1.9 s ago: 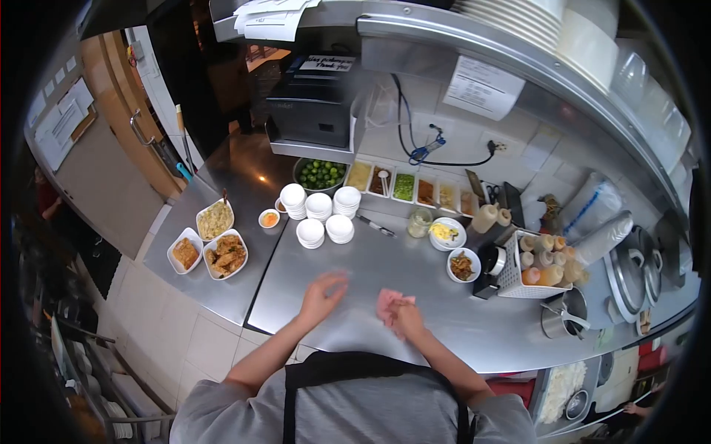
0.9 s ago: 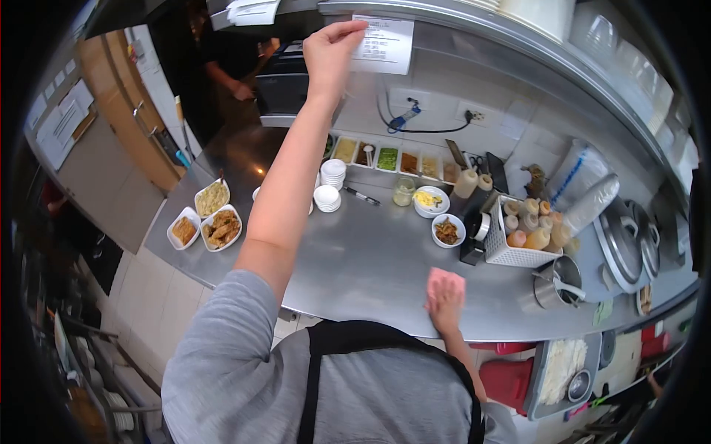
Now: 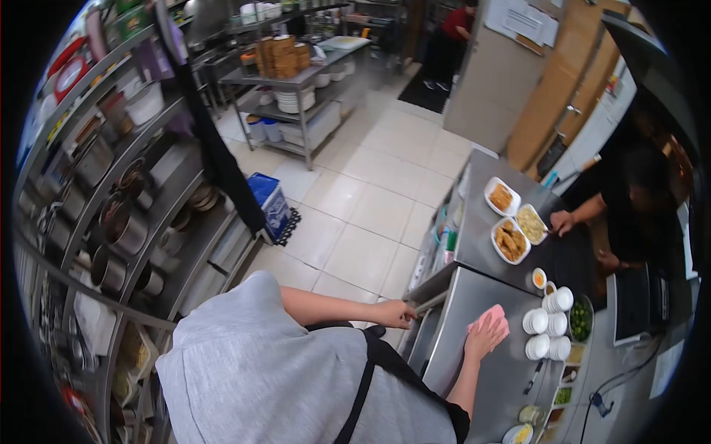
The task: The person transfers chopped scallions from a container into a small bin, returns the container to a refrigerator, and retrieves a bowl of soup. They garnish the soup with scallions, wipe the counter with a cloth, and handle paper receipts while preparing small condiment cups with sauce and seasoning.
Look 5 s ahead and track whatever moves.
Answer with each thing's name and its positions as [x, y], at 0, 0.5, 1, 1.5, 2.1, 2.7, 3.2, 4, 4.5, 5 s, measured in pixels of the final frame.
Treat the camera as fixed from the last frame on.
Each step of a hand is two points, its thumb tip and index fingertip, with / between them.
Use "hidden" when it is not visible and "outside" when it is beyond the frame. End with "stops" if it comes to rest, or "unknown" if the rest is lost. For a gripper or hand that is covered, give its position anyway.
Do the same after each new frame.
left hand: [408, 325]/[416, 315] [414, 289]/[420, 278] [337, 172]/[335, 168] [316, 167]/[316, 166] [307, 140]/[305, 142] [353, 54]/[354, 55] [321, 26]/[320, 27] [281, 46]/[278, 53] [277, 51]/[277, 56] [289, 37]/[290, 41]
right hand: [473, 323]/[490, 312] [432, 281]/[432, 274] [446, 256]/[462, 248] [440, 142]/[448, 138] [379, 78]/[382, 77] [373, 56]/[372, 54] [345, 36]/[342, 35] [304, 40]/[302, 44] [295, 48]/[293, 51] [304, 32]/[302, 36]

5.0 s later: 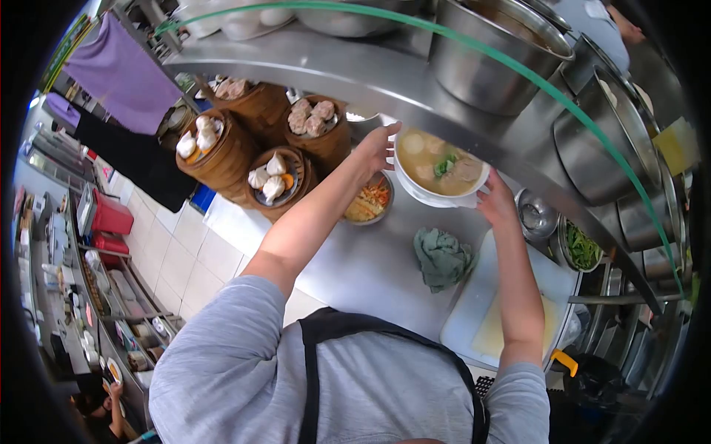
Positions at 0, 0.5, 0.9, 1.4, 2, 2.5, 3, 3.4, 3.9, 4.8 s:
white bowl of soup with underliner: [440, 163] [388, 263] [293, 319] [198, 340] [138, 312] [106, 308] [92, 304] [87, 312] [88, 321] [85, 319]
left hand: [398, 121]/[405, 130] [329, 246]/[344, 239] [236, 319]/[251, 309] [164, 344]/[172, 336] [119, 331]/[125, 324] [96, 329]/[99, 325] [87, 322]/[88, 318] [84, 328]/[86, 324] [88, 334]/[89, 333] [84, 329]/[89, 331]
right hand: [490, 166]/[480, 165] [451, 249]/[435, 247] [342, 303]/[332, 300] [209, 326]/[212, 324] [129, 288]/[138, 290] [96, 286]/[103, 290] [80, 285]/[86, 288] [77, 296]/[82, 300] [79, 308]/[83, 312] [78, 337]/[78, 341]

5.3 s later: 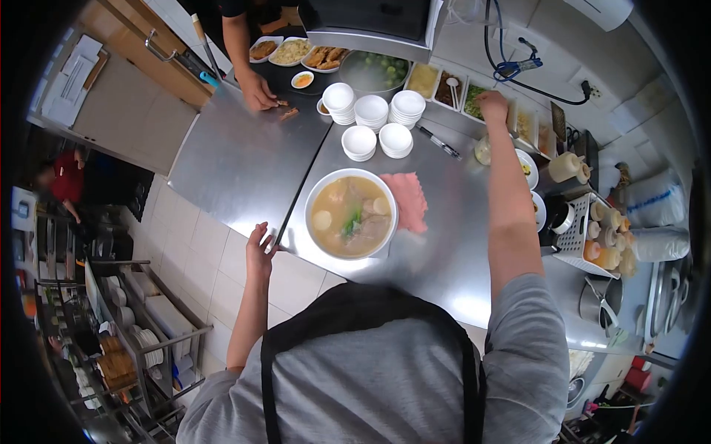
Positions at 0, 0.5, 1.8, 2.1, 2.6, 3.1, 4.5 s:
pink cloth: [407, 201] [407, 201] [407, 201] [407, 201] [407, 201] [407, 201] [452, 222]
left hand: [256, 223]/[265, 220] [246, 255]/[250, 252] [275, 279]/[274, 281] [279, 279]/[278, 282] [280, 285]/[278, 287] [287, 272]/[286, 273] [304, 190]/[310, 191]
right hand: [479, 98]/[478, 95] [445, 115]/[442, 108] [409, 104]/[411, 106] [423, 69]/[428, 66] [426, 64]/[425, 66] [360, 172]/[362, 168] [448, 242]/[447, 227]

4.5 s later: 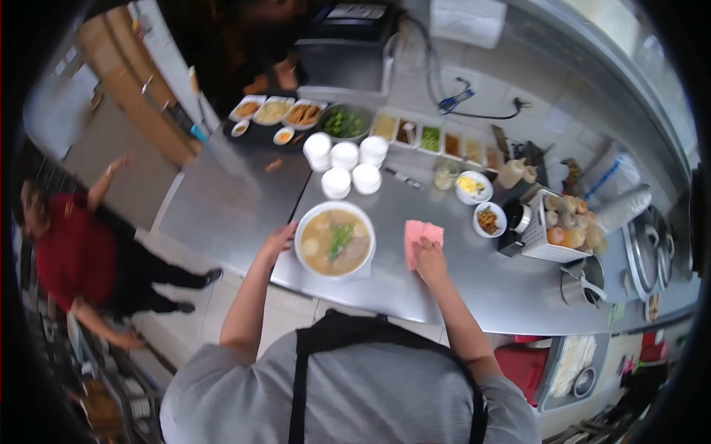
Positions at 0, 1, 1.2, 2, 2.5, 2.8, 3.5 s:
pink cloth: [423, 242] [408, 256] stops
white bowl of soup with underliner: [334, 240] [288, 219] [254, 209] [227, 164] [230, 158] stops
brown wooden clothespin: [274, 165] [274, 165] [274, 165] [274, 165] [272, 167] [292, 199] [358, 232]
left hand: [294, 221]/[298, 225] [249, 202]/[257, 204] [223, 194]/[231, 196] [208, 153]/[216, 159] [213, 142]/[212, 147] [269, 133]/[269, 127] [326, 127]/[329, 123]
right hand: [421, 255]/[418, 244] [319, 216]/[319, 215] [279, 202]/[278, 203] [242, 155]/[246, 156] [268, 164]/[266, 157] [288, 195]/[288, 189] [350, 229]/[356, 223]

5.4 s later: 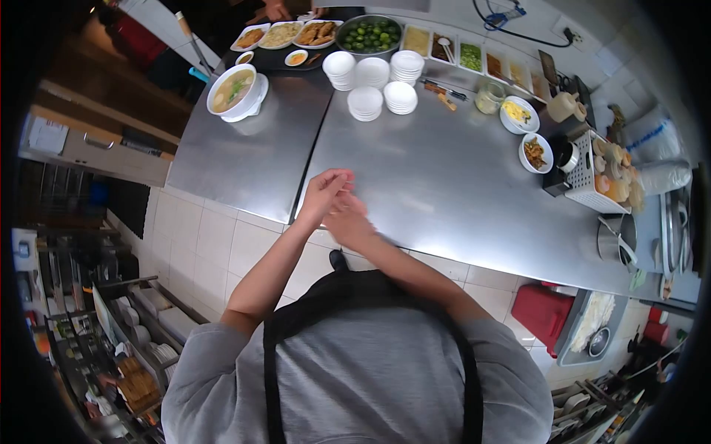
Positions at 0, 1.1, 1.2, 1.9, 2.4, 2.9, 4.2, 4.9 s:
pink cloth: [348, 200] [309, 93] [290, 101] [173, 167] [246, 207] [299, 250] [585, 270] [549, 250]
left hand: [341, 173]/[349, 172] [216, 266]/[220, 266] [221, 286]/[225, 287] [241, 303]/[243, 305] [236, 258]/[236, 255] [278, 248]/[269, 215] unknown
right hand: [338, 213]/[331, 200] [291, 96]/[301, 80] [274, 109]/[283, 90] [169, 177]/[164, 166] [251, 219]/[233, 209] [298, 241]/[295, 234] [583, 269]/[584, 264] [529, 240]/[543, 232]

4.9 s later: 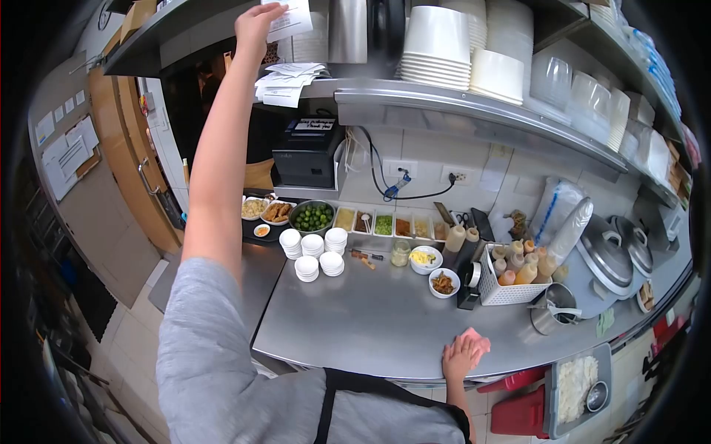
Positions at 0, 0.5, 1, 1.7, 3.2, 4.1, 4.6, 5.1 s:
pink cloth: [471, 346] [473, 347] [389, 340] [511, 351] hidden [414, 305] stops
printed paper receipt: [287, 17] [297, 72] [291, 79] [291, 79] hidden hidden hidden hidden
black and silver marker pen: [369, 255] [369, 255] [369, 255] [369, 255] [369, 255] [372, 255] [380, 246] [384, 269]
left hand: [283, 9]/[282, 3] [291, 71]/[282, 63] [393, 81]/[380, 77] [393, 80]/[377, 73] unknown
right hand: [449, 345]/[460, 336] [451, 346]/[462, 337] [383, 348]/[381, 337] [494, 344]/[509, 333] unknown

